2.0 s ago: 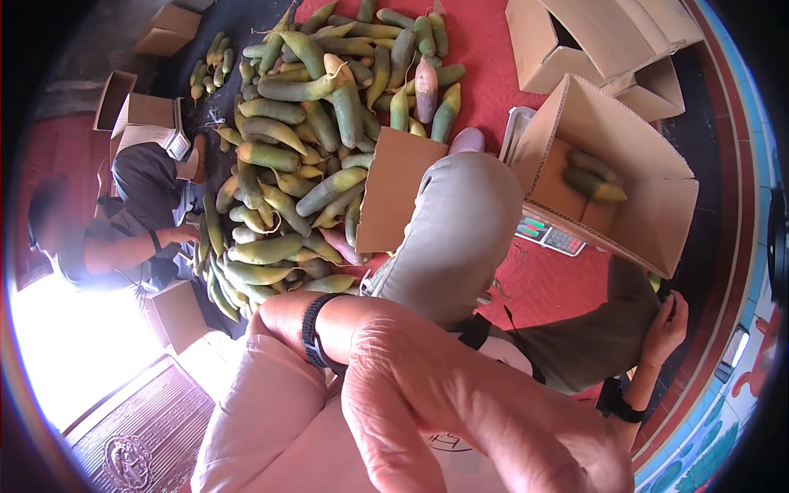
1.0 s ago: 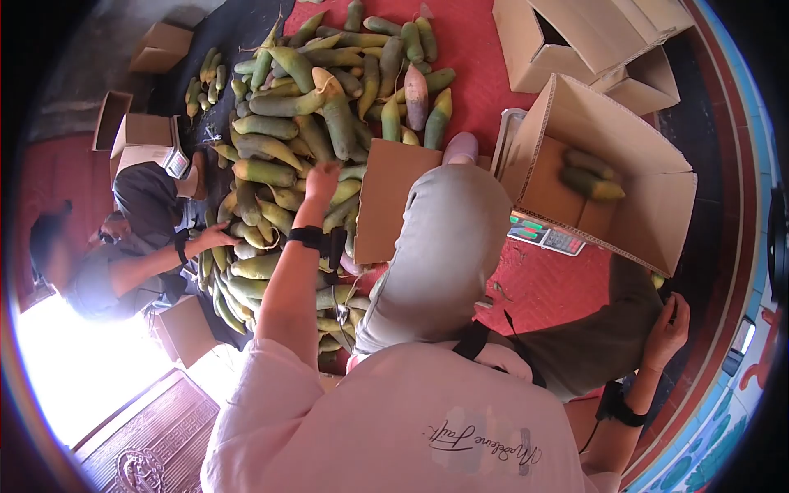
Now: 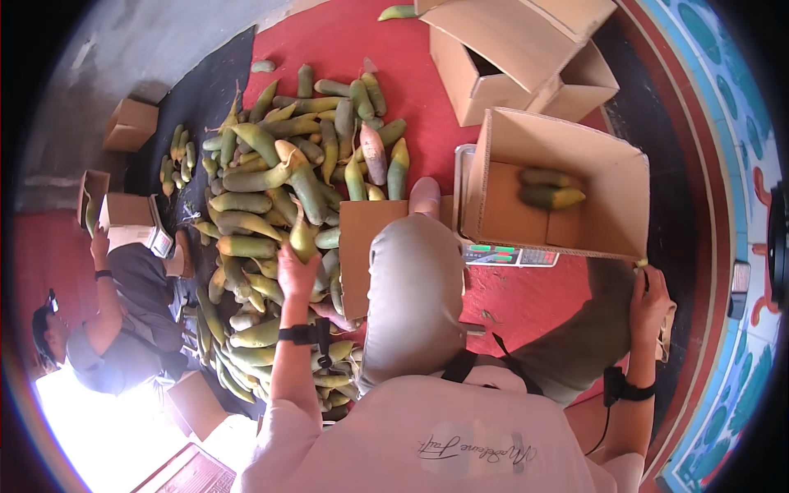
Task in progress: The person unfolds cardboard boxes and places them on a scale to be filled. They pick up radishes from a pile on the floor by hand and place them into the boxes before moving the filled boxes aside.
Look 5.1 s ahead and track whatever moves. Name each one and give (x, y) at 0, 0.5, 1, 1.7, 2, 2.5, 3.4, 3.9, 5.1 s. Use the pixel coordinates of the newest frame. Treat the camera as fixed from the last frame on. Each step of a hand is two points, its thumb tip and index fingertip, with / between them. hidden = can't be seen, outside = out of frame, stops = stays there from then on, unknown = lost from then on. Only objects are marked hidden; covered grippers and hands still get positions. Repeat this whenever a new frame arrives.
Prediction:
green radish with yellow tip: (302, 238) (568, 324) (606, 202) (547, 231) stops
left hand: (318, 256)/(289, 242) (463, 252)/(433, 190) (519, 217)/(493, 176) (515, 217)/(492, 176) (521, 221)/(491, 175) (516, 208)/(492, 167) (348, 149)/(331, 119) (301, 268)/(292, 263) (344, 270)/(324, 258)
right hand: (645, 274)/(646, 267) (568, 310)/(601, 246) (615, 239)/(626, 205) (591, 219)/(589, 205) (637, 247)/(636, 231) (647, 283)/(649, 266) (651, 288)/(653, 275) (647, 285)/(648, 273) (640, 283)/(639, 272)

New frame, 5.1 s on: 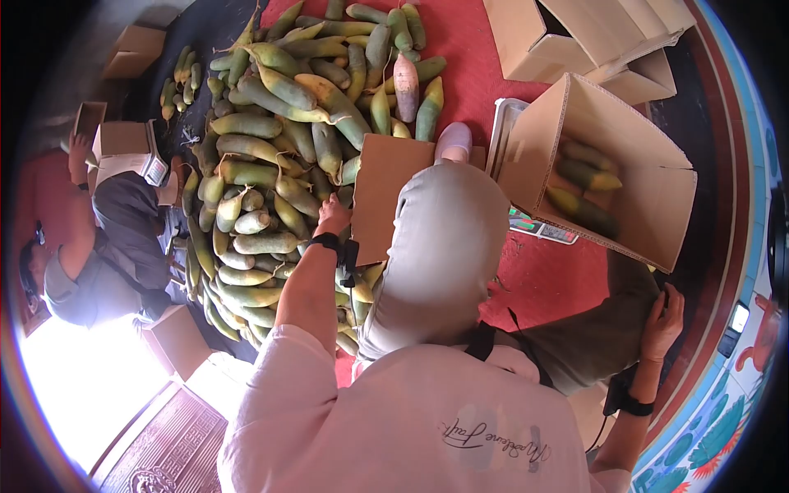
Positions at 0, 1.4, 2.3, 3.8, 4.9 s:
long tapered green radish: (341, 201) (575, 202) (615, 204) (590, 196) (590, 196)
thick green radish with blunt yellow end: hidden hidden (316, 251) (504, 211) (590, 155)
left hand: (354, 210)/(333, 194) (530, 286)/(538, 223) (336, 258)/(313, 250) (546, 273)/(526, 195) (537, 261)/(557, 199)
right hand: (666, 295)/(669, 284) (630, 309)/(658, 271) (658, 225)/(658, 221) (589, 344)/(629, 285) (638, 223)/(636, 201)

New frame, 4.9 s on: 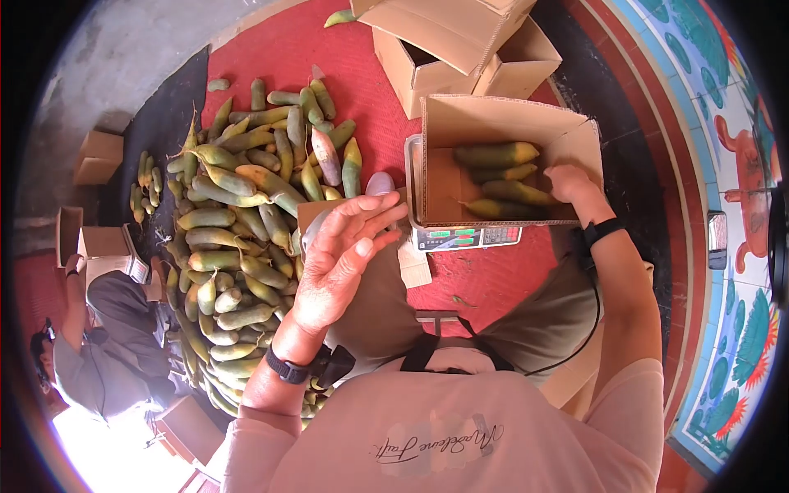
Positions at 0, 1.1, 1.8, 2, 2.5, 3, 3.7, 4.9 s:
green-yellow radish with long root: (231, 181) (231, 181) (231, 181) (231, 181) (227, 176) (251, 175) (457, 243) (497, 175)
left hand: (368, 243)/(379, 197) (344, 243)/(366, 216) (262, 208)/(260, 209) (261, 199)/(250, 203) (255, 182)/(222, 186) (248, 195)/(251, 185) (433, 303)/(455, 244) (397, 231)/(392, 192)
right hand: (556, 193)/(548, 174) (582, 184)/(586, 181) (611, 239)/(610, 230) (612, 240)/(611, 231) (611, 238)/(610, 231) (606, 235)/(606, 226) (555, 239)/(549, 211) (574, 167)/(566, 166)

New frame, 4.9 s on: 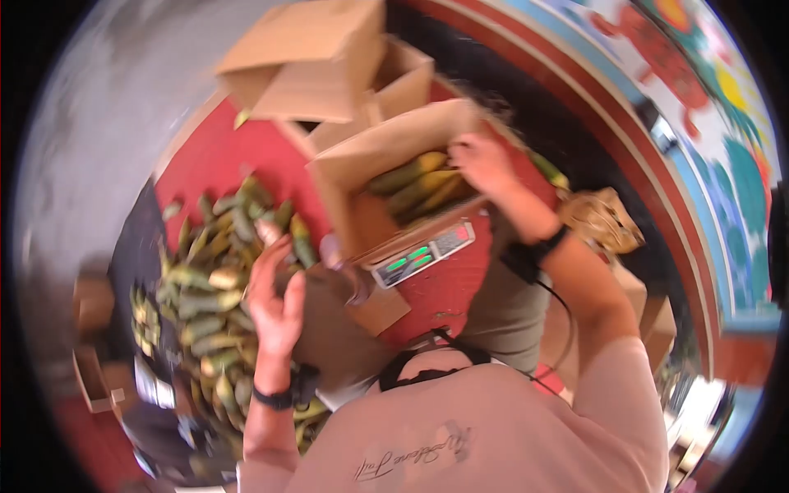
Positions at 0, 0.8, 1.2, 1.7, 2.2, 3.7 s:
plump green radish: hidden hidden hidden hidden (258, 359) (425, 181)
left hand: (301, 275)/(289, 249) (214, 332)/(216, 328) (234, 350)/(234, 351) (248, 340)/(237, 339) (246, 345)/(252, 347) (244, 287)/(278, 252)
right hand: (457, 149)/(453, 152) (521, 190)/(519, 185) (517, 190)/(515, 184) (515, 192)/(512, 186) (508, 193)/(507, 189) (456, 185)/(453, 152)

